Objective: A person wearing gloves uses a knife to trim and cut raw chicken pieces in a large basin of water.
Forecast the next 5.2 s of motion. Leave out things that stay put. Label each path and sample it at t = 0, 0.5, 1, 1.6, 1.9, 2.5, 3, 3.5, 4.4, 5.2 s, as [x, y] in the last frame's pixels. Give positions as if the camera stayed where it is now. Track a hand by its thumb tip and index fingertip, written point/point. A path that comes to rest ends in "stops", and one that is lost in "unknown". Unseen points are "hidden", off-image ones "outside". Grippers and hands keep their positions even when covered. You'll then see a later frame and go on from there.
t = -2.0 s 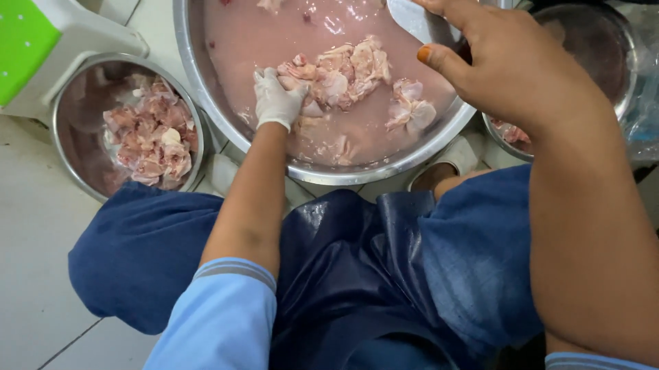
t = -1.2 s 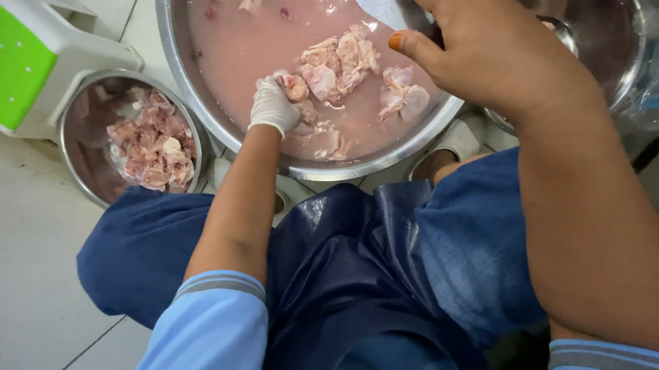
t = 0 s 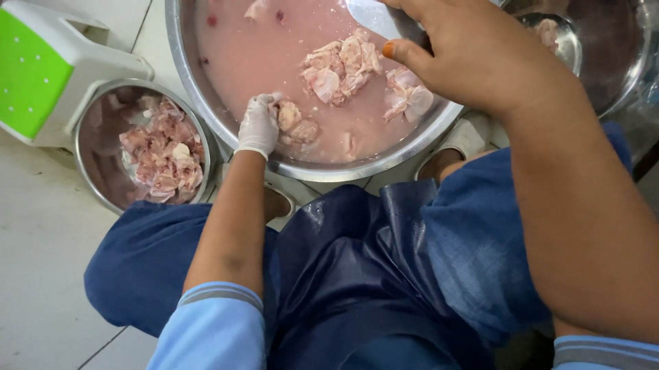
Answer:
black-handled knife: [385, 20] [388, 22] [391, 15] [329, 45] [315, 48] [313, 73] [423, 28] [328, 55] [356, 43] [373, 75]
raw chicken drumstick: hidden hidden hidden [237, 76] [224, 29] [72, 63] hidden hidden outside hidden
clump of raw chicken with skin: [295, 122] [284, 121] [277, 123] [208, 120] stops
left hand: [271, 107]/[274, 100] [243, 116]/[254, 93] [252, 104]/[252, 100] [207, 74]/[205, 67] [214, 56]/[204, 64] [279, 61]/[291, 64] [225, 22]/[250, 32] [240, 53]/outside [264, 47]/outside [228, 12]/[240, 2]
right hand: [389, 48]/[390, 11] [395, 51]/[382, 1] [397, 41]/outside [342, 64]/[333, 32] [323, 66]/[325, 38] [303, 75]/outside outside [290, 9]/outside outside outside

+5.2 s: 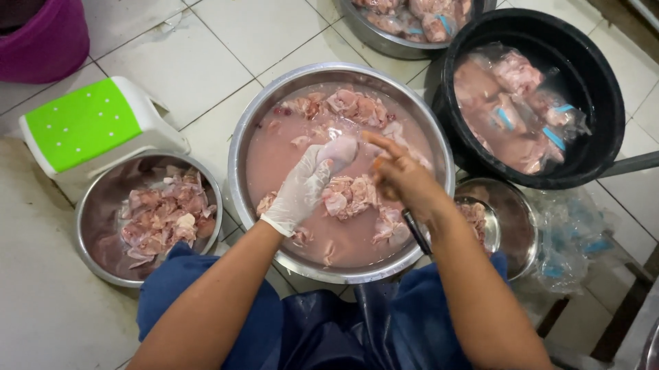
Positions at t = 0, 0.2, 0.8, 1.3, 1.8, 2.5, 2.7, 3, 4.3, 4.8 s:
black-handled knife: [406, 211] [395, 210] [394, 187] [374, 170] [376, 180] [377, 181] [380, 181] [387, 181] [378, 184] [377, 183]
raw chicken drumstick: [339, 153] [334, 155] [298, 159] [144, 189] [164, 195] hidden hidden hidden hidden hidden
clump of raw chicken with skin: [269, 205] [269, 205] [269, 205] [269, 205] [290, 211] [328, 228] [319, 226] [336, 240] [327, 241] [329, 228]
left hand: [335, 157]/[339, 153] [326, 157]/[336, 145] [298, 167]/[306, 157] [217, 180]/[206, 166] [288, 195]/[274, 193] [347, 261]/[340, 236] [335, 224]/[339, 209] [335, 221]/[334, 206] [312, 231]/[314, 227] [311, 201]/[313, 194]
right hand: [377, 164]/[371, 131] [366, 167]/[362, 135] [372, 158]/[362, 131] [377, 180]/[367, 156] [380, 190]/[369, 170] [383, 193]/[372, 168] [386, 194]/[377, 169] [392, 193]/[384, 169] [385, 198]/[379, 172] [382, 196]/[378, 171]

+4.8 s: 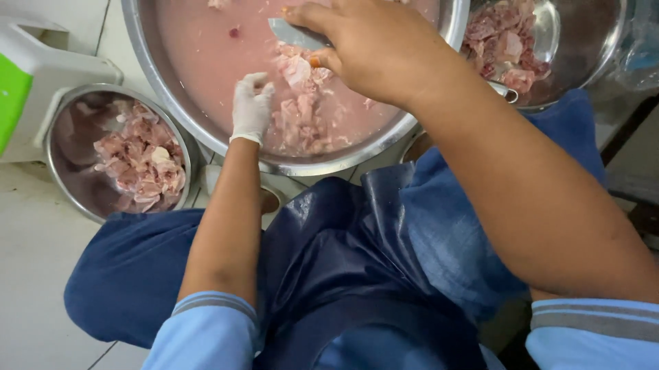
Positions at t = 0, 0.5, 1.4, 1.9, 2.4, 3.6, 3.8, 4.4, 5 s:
black-handled knife: [299, 36] [322, 42] [329, 42] [319, 38] [292, 36] [314, 47] stops
clump of raw chicken with skin: [300, 123] [300, 123] [302, 116] [302, 119] [329, 110] [347, 119] [349, 121] [345, 117] [328, 111]
left hand: [271, 89]/[271, 79] [264, 101]/[281, 106] [264, 100]/[287, 106] [258, 100]/[284, 105] [300, 121]/[302, 122] [335, 145]/[327, 121] [340, 148]/[325, 128] [334, 133]/[324, 118] [302, 107]/[310, 108]
right hand: [315, 57]/[293, 11] [335, 65]/[315, 21] [342, 66]/[322, 21] [334, 63]/[312, 17] [316, 61]/[286, 14] [336, 70]/[310, 26] stops

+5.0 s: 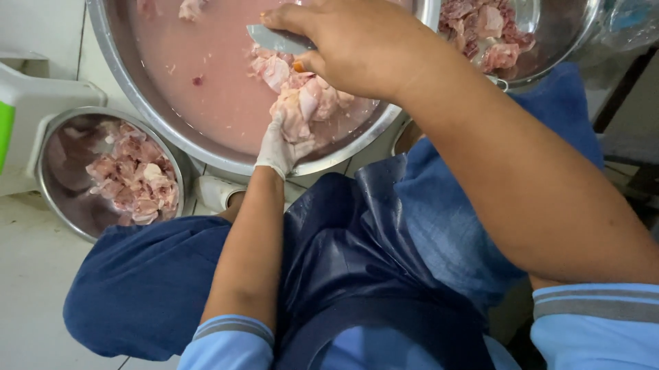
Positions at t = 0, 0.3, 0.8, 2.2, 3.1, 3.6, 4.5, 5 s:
black-handled knife: [278, 40] [282, 37] [278, 42] [274, 47] [272, 51] [272, 43] [284, 49] [295, 46]
clump of raw chicken with skin: [307, 107] [310, 108] [314, 106] [313, 108] [301, 113] [303, 107] [314, 106] [317, 97]
left hand: [283, 107]/[293, 107] [267, 120]/[269, 117] [294, 116]/[286, 102] [300, 132]/[294, 101] [294, 124]/[279, 98] [289, 129]/[280, 99] [299, 128]/[283, 85] [296, 124]/[290, 97]
right hand: [301, 63]/[270, 19] [305, 58]/[276, 14] [303, 62]/[272, 21] [303, 65]/[269, 27] [300, 64]/[266, 33] [301, 61]/[267, 22] [305, 68]/[277, 31] [315, 65]/[289, 27]

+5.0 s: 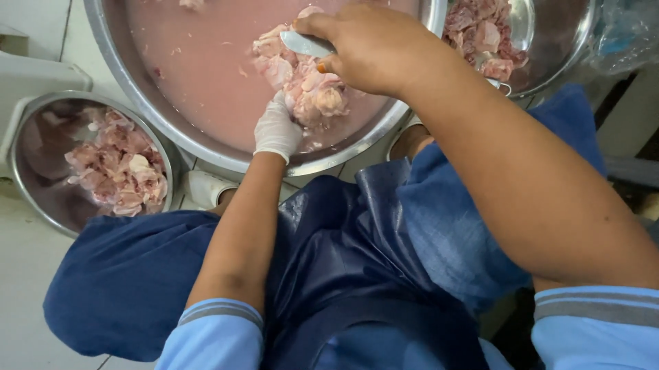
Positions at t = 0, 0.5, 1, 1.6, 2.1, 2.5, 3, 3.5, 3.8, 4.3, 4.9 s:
black-handled knife: [307, 44] [315, 79] [323, 93] [321, 92] [323, 93] [326, 91] [322, 91] [320, 89] [322, 85] [340, 74] [341, 82]
clump of raw chicken with skin: [317, 98] [323, 109] [318, 112] [313, 116] [316, 123] [322, 124] [320, 131] [315, 125] [318, 126] [320, 106] [316, 115]
left hand: [295, 123]/[290, 95] [328, 132]/[308, 118] [331, 133]/[319, 107] [329, 130]/[318, 100] [318, 116]/[313, 111] [326, 121]/[310, 89] [326, 112]/[320, 88] [313, 108]/[310, 88] [324, 107]/[323, 85] [317, 94]/[318, 74] [315, 102]/[310, 74]
right hand: [326, 65]/[301, 24] [322, 101]/[331, 83] [313, 111]/[335, 78] [321, 108]/[334, 77] [324, 107]/[336, 77] [327, 108]/[336, 78] [326, 106]/[336, 77] [321, 102]/[333, 77] [325, 100]/[335, 75] [333, 88]/[338, 68] [329, 104]/[335, 71]

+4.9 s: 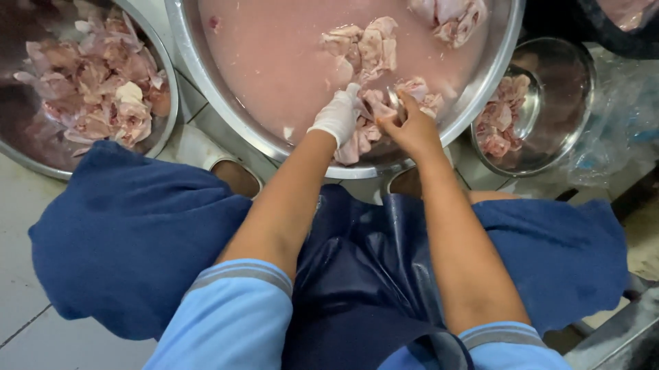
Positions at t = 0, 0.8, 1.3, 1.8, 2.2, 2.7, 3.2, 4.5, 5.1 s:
black-handled knife: [397, 106] [415, 151] [398, 121] [432, 50] [471, 151] [494, 102] [469, 107] [506, 135] [476, 113]
clump of raw chicken with skin: [362, 125] [357, 122] [355, 128] [373, 140] stops
small raw chicken piece: hidden hidden hidden [347, 79] [379, 11] [417, 13] outside [415, 27] outside
left hand: [367, 114]/[376, 86] [330, 125]/[319, 108] [307, 111]/[298, 105] [340, 60]/[347, 86] [373, 55]/[373, 7] [421, 58]/outside [389, 15]/outside [403, 47]/[397, 77] [421, 50]/[422, 66]
right hand: [380, 122]/[394, 93] [404, 107]/[413, 114] [378, 110]/[391, 111] [406, 71]/[432, 51] [445, 70]/outside [484, 43]/outside [452, 75]/outside [480, 48]/outside [460, 81]/outside

